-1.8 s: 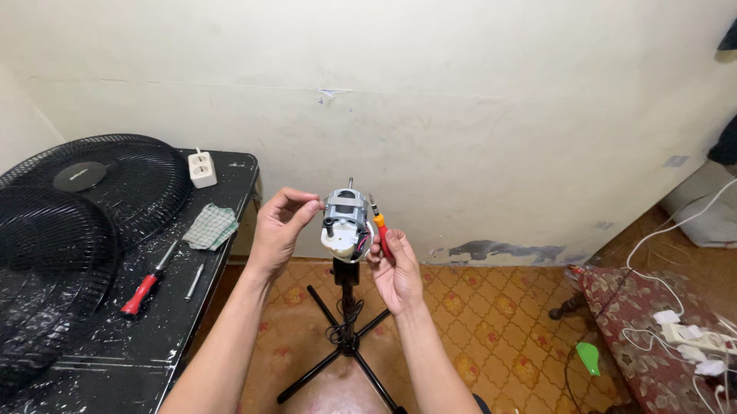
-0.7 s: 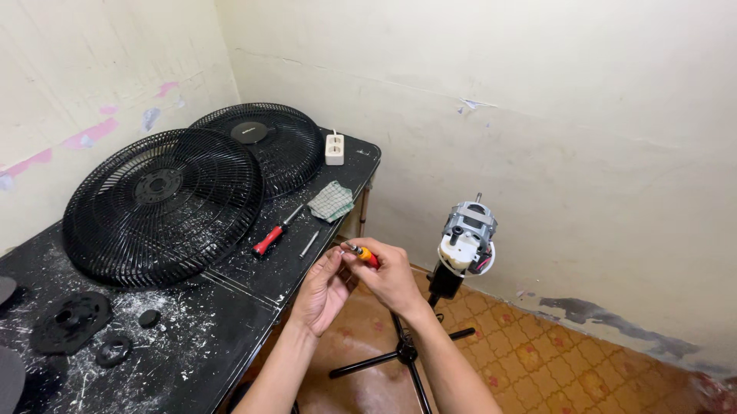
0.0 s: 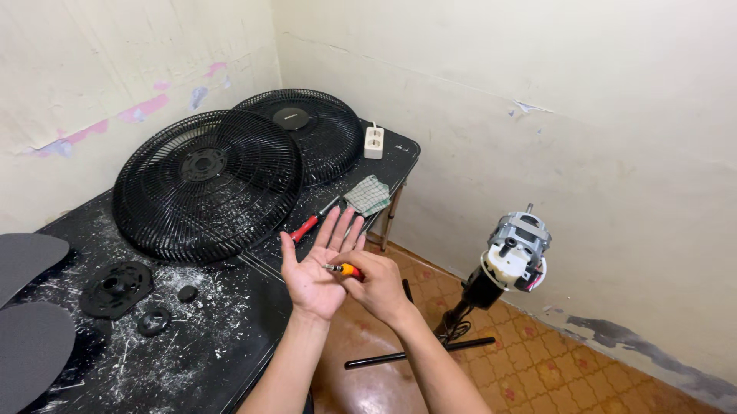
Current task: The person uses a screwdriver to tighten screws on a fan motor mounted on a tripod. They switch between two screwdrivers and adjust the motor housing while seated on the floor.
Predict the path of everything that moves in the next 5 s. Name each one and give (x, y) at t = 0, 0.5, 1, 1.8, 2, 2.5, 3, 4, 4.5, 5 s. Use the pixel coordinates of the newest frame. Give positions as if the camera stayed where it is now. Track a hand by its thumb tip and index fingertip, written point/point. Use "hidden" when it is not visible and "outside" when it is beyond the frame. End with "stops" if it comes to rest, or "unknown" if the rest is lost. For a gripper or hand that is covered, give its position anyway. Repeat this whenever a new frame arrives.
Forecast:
small red and orange screwdriver: (347, 270) (355, 251) (311, 257) (300, 253) (312, 270) (322, 263) stops
small silver screw: (328, 253) (291, 259) (240, 275) (193, 313) (193, 315) (182, 318) (178, 320) hidden hidden hidden
left hand: (280, 232)/(338, 210) (242, 233)/(297, 204) (181, 259)/(243, 220) (129, 303)/(192, 261) (129, 306)/(193, 263) (116, 315)/(177, 266) (110, 322)/(169, 268) (83, 335)/(131, 280) (77, 336)/(120, 285) (87, 333)/(129, 283)
right hand: (342, 274)/(335, 261) (337, 245)/(327, 247) (306, 248)/(299, 254) (298, 256)/(311, 240) (314, 250)/(314, 245) (322, 254)/(328, 243) (277, 269)/(276, 260) (216, 301)/(215, 292) (222, 310)/(224, 302) (217, 313)/(220, 306)

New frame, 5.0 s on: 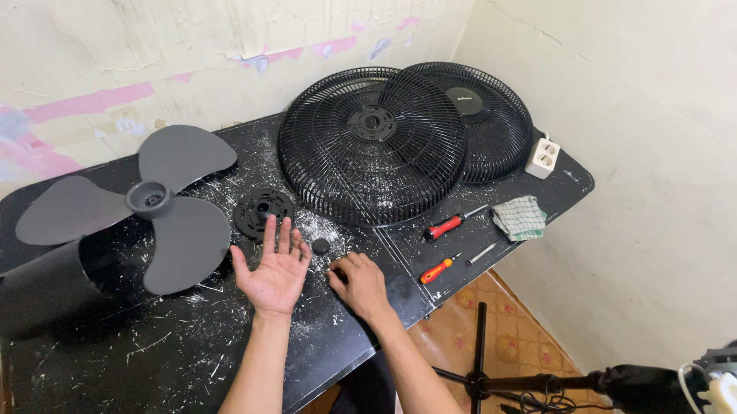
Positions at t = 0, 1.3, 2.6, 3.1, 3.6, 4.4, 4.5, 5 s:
fan motor on black stand: (716, 381) (716, 381) (716, 381) (716, 381) (716, 381) (735, 380) outside (725, 377)
left hand: (229, 247)/(273, 216) (235, 246)/(277, 219) (286, 234)/(298, 243) (496, 299)/(506, 291) (674, 410)/(731, 394) (680, 412)/(727, 398) outside outside/(699, 411)
right hand: (329, 275)/(334, 269) (334, 277)/(338, 271) (459, 293)/(459, 283) (660, 408)/(668, 404) outside outside/(729, 413) outside/(722, 410) outside/(702, 406)

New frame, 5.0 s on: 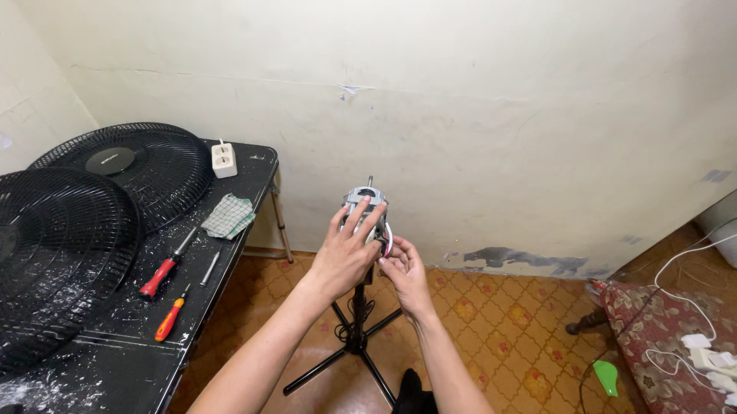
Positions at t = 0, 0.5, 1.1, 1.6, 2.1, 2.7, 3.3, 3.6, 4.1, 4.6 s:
black wired capacitor: (386, 250) (385, 253) (385, 252) (384, 250) (382, 246) (403, 240) hidden hidden hidden hidden
left hand: (373, 255)/(370, 249) (374, 251)/(377, 236) (371, 252)/(376, 236) (361, 254)/(376, 227) (362, 253)/(379, 221) (365, 253)/(351, 202) (366, 271)/(359, 245) (366, 266)/(356, 240) (356, 270)/(352, 243) (349, 270)/(345, 242)
right hand: (382, 260)/(391, 238) (382, 259)/(383, 247) (372, 259)/(384, 240) (369, 256)/(386, 237) (390, 250)/(383, 232) (408, 236)/(404, 228) (356, 284)/(372, 243) (360, 281)/(361, 251) (349, 284)/(355, 252) (346, 281)/(350, 258)

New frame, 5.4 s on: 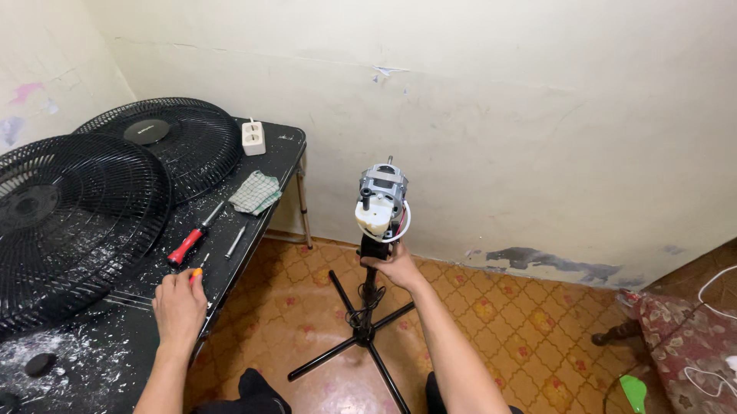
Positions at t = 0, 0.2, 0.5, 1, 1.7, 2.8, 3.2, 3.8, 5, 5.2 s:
small red and orange screwdriver: (195, 277) (186, 276) (172, 274) (203, 271) (191, 289) stops
large red and black screwdriver: (193, 237) (193, 237) (193, 237) (193, 237) (197, 232) (288, 269) (333, 282) (342, 273) (348, 274) (348, 274)
fan motor on black stand: (381, 200) (383, 200) (378, 203) (378, 203) (378, 203) (364, 201) (355, 201) stops
left hand: (199, 278)/(191, 271) (191, 278)/(183, 270) (177, 276)/(167, 258) (209, 268)/(200, 256) (193, 243)/(181, 230) (283, 288)/(275, 260) (328, 305)/(320, 274) (341, 292)/(332, 268) (347, 293)/(339, 271) (346, 293)/(341, 271)
right hand: (365, 261)/(379, 231) (366, 261)/(379, 233) (371, 272)/(398, 224) (411, 275)/(430, 235) (395, 261)/(409, 222) (376, 186)/(372, 175) (366, 188)/(366, 176) stops

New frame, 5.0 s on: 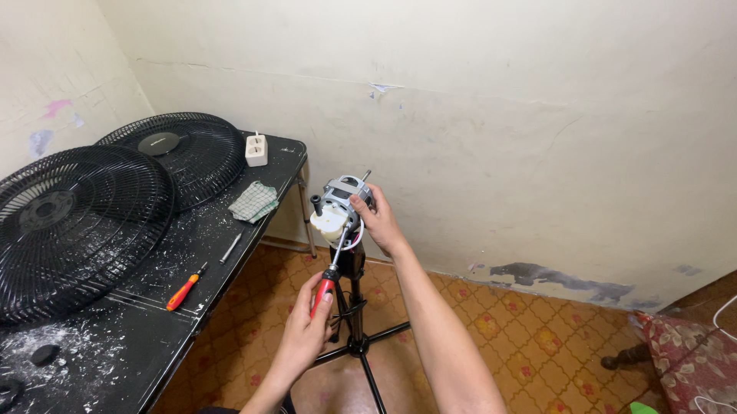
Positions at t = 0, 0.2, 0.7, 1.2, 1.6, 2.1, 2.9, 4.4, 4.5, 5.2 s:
large red and black screwdriver: (329, 278) (330, 278) (327, 277) (323, 281) (323, 276) (323, 279) (324, 286) (382, 288) (375, 286) (355, 246)
fan motor on black stand: (340, 209) (340, 209) (342, 210) (338, 208) (338, 208) (340, 209) (339, 213) (359, 192) (361, 186) (351, 180)
left hand: (328, 297)/(324, 275) (327, 297)/(326, 276) (316, 286)/(337, 284) (315, 292)/(318, 299) (327, 284)/(318, 291) (329, 289)/(314, 293) (329, 291)/(321, 299) (365, 241)/(363, 216) (357, 223)/(364, 180) (342, 215)/(365, 158)
right hand: (353, 198)/(355, 187) (354, 197)/(355, 186) (356, 200)/(359, 188) (353, 200)/(356, 189) (352, 200)/(354, 188) (353, 204)/(357, 192) (352, 207)/(355, 194) (383, 295)/(377, 279) (375, 296)/(378, 273) (358, 248)/(359, 229)

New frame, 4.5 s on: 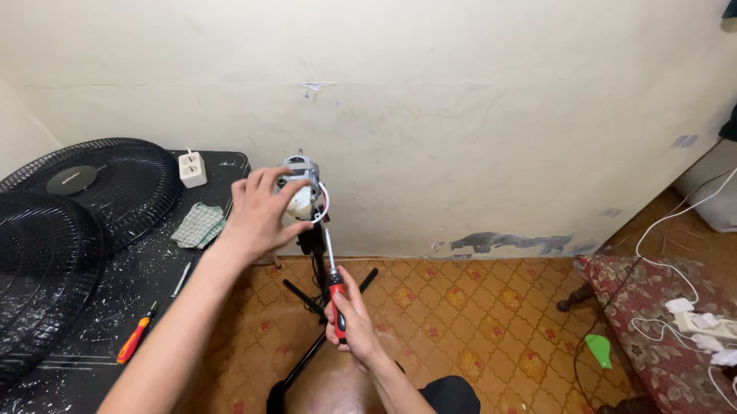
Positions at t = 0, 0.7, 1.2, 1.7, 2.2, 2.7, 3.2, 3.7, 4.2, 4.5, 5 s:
large red and black screwdriver: (336, 285) (309, 251) (302, 245) stops
fan motor on black stand: (301, 190) (293, 184) (289, 185) (288, 186) (288, 187) (288, 186) (288, 187) stops
left hand: (306, 228)/(304, 183) (291, 221)/(304, 160) (289, 225)/(301, 162) (288, 224)/(298, 163) (288, 227)/(298, 164) stops
right hand: (337, 295)/(337, 271) (312, 252)/(310, 232) (308, 247)/(302, 229) (313, 249)/(304, 231) (311, 249)/(303, 230) (309, 248)/(302, 231) (309, 250)/(303, 233) (306, 253)/(302, 233) (309, 248)/(298, 230) (296, 255)/(298, 233) (296, 257)/(303, 227)

